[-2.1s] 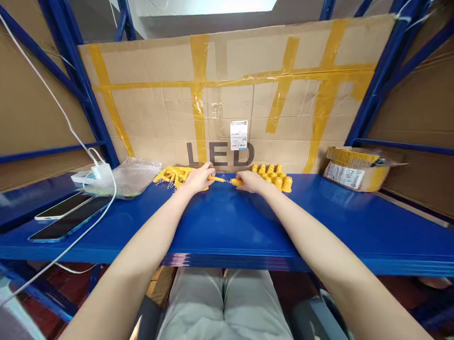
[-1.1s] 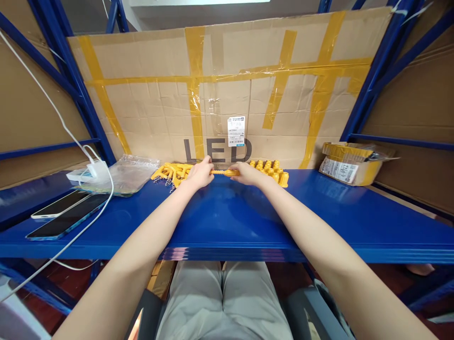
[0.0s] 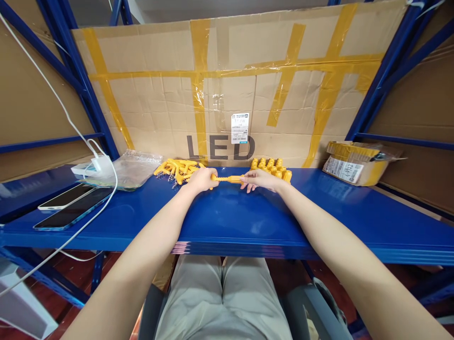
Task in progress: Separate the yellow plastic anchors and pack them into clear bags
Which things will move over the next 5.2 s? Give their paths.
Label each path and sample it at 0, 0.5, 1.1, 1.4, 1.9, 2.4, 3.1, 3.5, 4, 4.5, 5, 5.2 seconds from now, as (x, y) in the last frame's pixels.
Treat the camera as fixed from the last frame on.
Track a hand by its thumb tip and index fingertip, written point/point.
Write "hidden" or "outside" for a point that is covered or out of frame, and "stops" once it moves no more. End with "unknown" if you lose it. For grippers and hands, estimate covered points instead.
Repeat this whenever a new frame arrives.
yellow T-handled screw piece: (219, 178) (218, 180) (218, 178) (219, 178) (219, 178) (219, 178) (223, 170) (232, 168) (243, 167) stops
yellow plastic sleeve: (236, 179) (236, 180) (235, 178) (236, 178) (236, 178) (236, 178) (242, 167) (242, 167) hidden hidden hidden hidden
left hand: (215, 182)/(216, 179) (216, 184)/(216, 180) (218, 183)/(216, 178) (221, 183)/(216, 178) (222, 183)/(216, 179) (223, 183)/(216, 179) (226, 175)/(220, 159) (217, 170)/(216, 163) (218, 172)/(217, 166) (218, 173)/(217, 168) (208, 172)/(210, 170) (205, 175)/(204, 169)
right hand: (238, 179)/(240, 183) (238, 170)/(243, 186) (236, 178)/(239, 181) (237, 182)/(240, 179) (237, 181)/(239, 181) (237, 178)/(240, 184) (243, 164)/(243, 165) (237, 172)/(237, 170) (245, 176)/(241, 177) (246, 176)/(244, 174) (261, 168)/(258, 168) (259, 171)/(256, 172)

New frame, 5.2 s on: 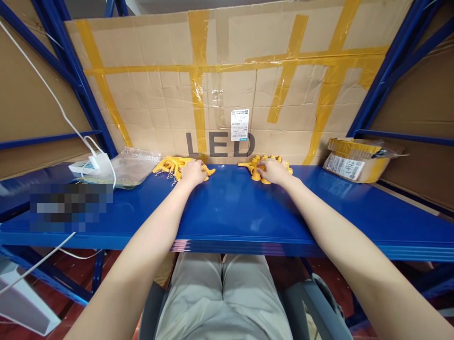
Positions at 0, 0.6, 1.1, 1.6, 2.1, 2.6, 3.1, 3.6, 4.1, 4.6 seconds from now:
yellow T-handled screw piece: hidden (203, 169) (209, 162) (214, 166) (214, 166) (215, 166) (223, 173) (223, 177) stops
yellow plastic sleeve: (265, 177) (252, 177) (248, 178) (244, 177) stops
left hand: (205, 173)/(204, 167) (202, 164)/(201, 165) (205, 153)/(203, 157) (208, 162)/(210, 161) (208, 163)/(209, 161) (211, 165)/(208, 156) (222, 181)/(228, 172) (220, 184)/(222, 175) stops
right hand: (259, 168)/(257, 170) (251, 172)/(251, 170) (247, 177)/(249, 173) (243, 181)/(243, 177) (239, 184)/(235, 179) (239, 181)/(237, 179) (241, 179)/(238, 175) (240, 182)/(235, 175) (241, 183)/(235, 170) (241, 181)/(241, 172)

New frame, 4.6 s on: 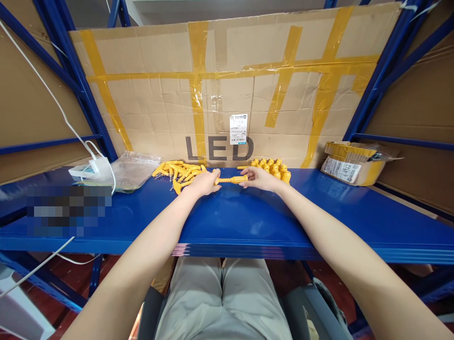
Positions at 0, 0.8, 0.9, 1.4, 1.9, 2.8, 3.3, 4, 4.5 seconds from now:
yellow T-handled screw piece: (221, 180) (221, 179) (221, 179) (221, 179) (221, 179) (221, 179) (220, 179) (241, 166) (240, 166)
yellow plastic sleeve: (239, 179) (238, 179) (238, 178) (239, 179) (239, 179) (238, 178) (238, 178) (247, 164) (245, 170)
left hand: (219, 187)/(219, 179) (217, 186)/(218, 179) (217, 186)/(218, 179) (218, 187)/(218, 179) (223, 186)/(219, 178) (222, 186)/(218, 178) (221, 185)/(218, 178) (221, 178)/(219, 169) (222, 181)/(220, 177)
right hand: (240, 185)/(240, 176) (241, 183)/(242, 177) (241, 179)/(243, 178) (241, 170)/(244, 184) (241, 170)/(243, 184) (240, 168)/(244, 183) (239, 172)/(236, 178) (242, 168)/(240, 163) (245, 173)/(242, 174)

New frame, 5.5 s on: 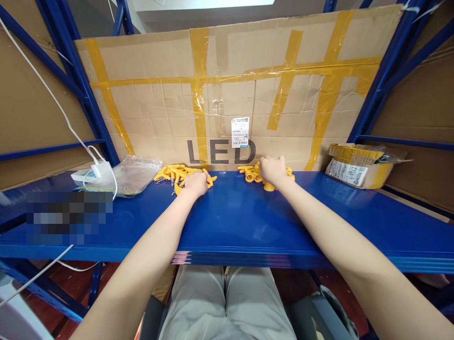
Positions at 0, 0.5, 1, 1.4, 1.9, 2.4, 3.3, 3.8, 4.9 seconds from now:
yellow T-handled screw piece: (208, 180) (207, 181) (210, 180) (209, 186) (207, 193) (221, 192) (220, 192) (222, 187) (220, 186)
yellow plastic sleeve: (269, 184) (269, 184) (259, 184) (251, 184) (247, 185) (247, 186) (246, 187) (244, 184) (239, 185)
left hand: (208, 184)/(208, 182) (205, 186)/(206, 183) (211, 185)/(214, 183) (222, 189)/(227, 186) (209, 190)/(201, 193) (223, 194)/(220, 190) (222, 194)/(217, 195) (221, 190)/(219, 184) (217, 192)/(218, 186)
right hand: (263, 165)/(262, 167) (263, 172)/(266, 175) (257, 174)/(257, 177) (248, 173)/(249, 178) (245, 173)/(244, 181) (241, 174)/(248, 185) (252, 186)/(245, 186) (245, 187)/(240, 181) (243, 185)/(243, 186)

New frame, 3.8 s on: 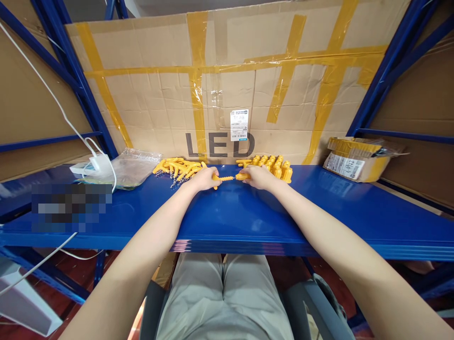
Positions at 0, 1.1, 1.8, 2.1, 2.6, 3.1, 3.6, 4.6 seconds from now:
right hand: (244, 180)/(239, 174) (241, 178)/(241, 178) (241, 168)/(242, 183) (239, 174)/(244, 182) (240, 168)/(244, 183) (241, 170)/(241, 176) (242, 176)/(240, 175) (241, 177)/(241, 175)

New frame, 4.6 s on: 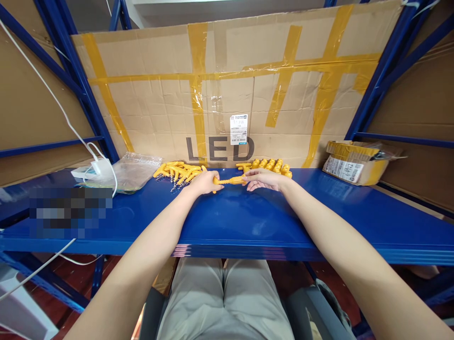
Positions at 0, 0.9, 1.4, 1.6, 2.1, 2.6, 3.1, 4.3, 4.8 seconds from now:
yellow T-handled screw piece: (220, 181) (240, 160) (234, 161) stops
yellow plastic sleeve: (237, 180) (253, 167) (240, 168) (240, 169) (239, 171) stops
yellow plastic sleeve: hidden hidden hidden hidden hidden (276, 181) (263, 183) (258, 176) (258, 177)
left hand: (223, 187)/(218, 182) (222, 183)/(222, 168) (223, 184)/(222, 170) (223, 185)/(222, 170) (223, 185)/(223, 171) (223, 185)/(222, 176) (223, 185)/(222, 181) (202, 181)/(203, 176) (208, 184)/(206, 181)
right hand: (241, 180)/(241, 179) (247, 170)/(246, 162) (242, 171)/(234, 170) (240, 171)/(234, 171) (238, 176)/(231, 170) (274, 168)/(273, 164) (259, 185)/(263, 184) (253, 185)/(260, 185) (252, 185)/(259, 183)

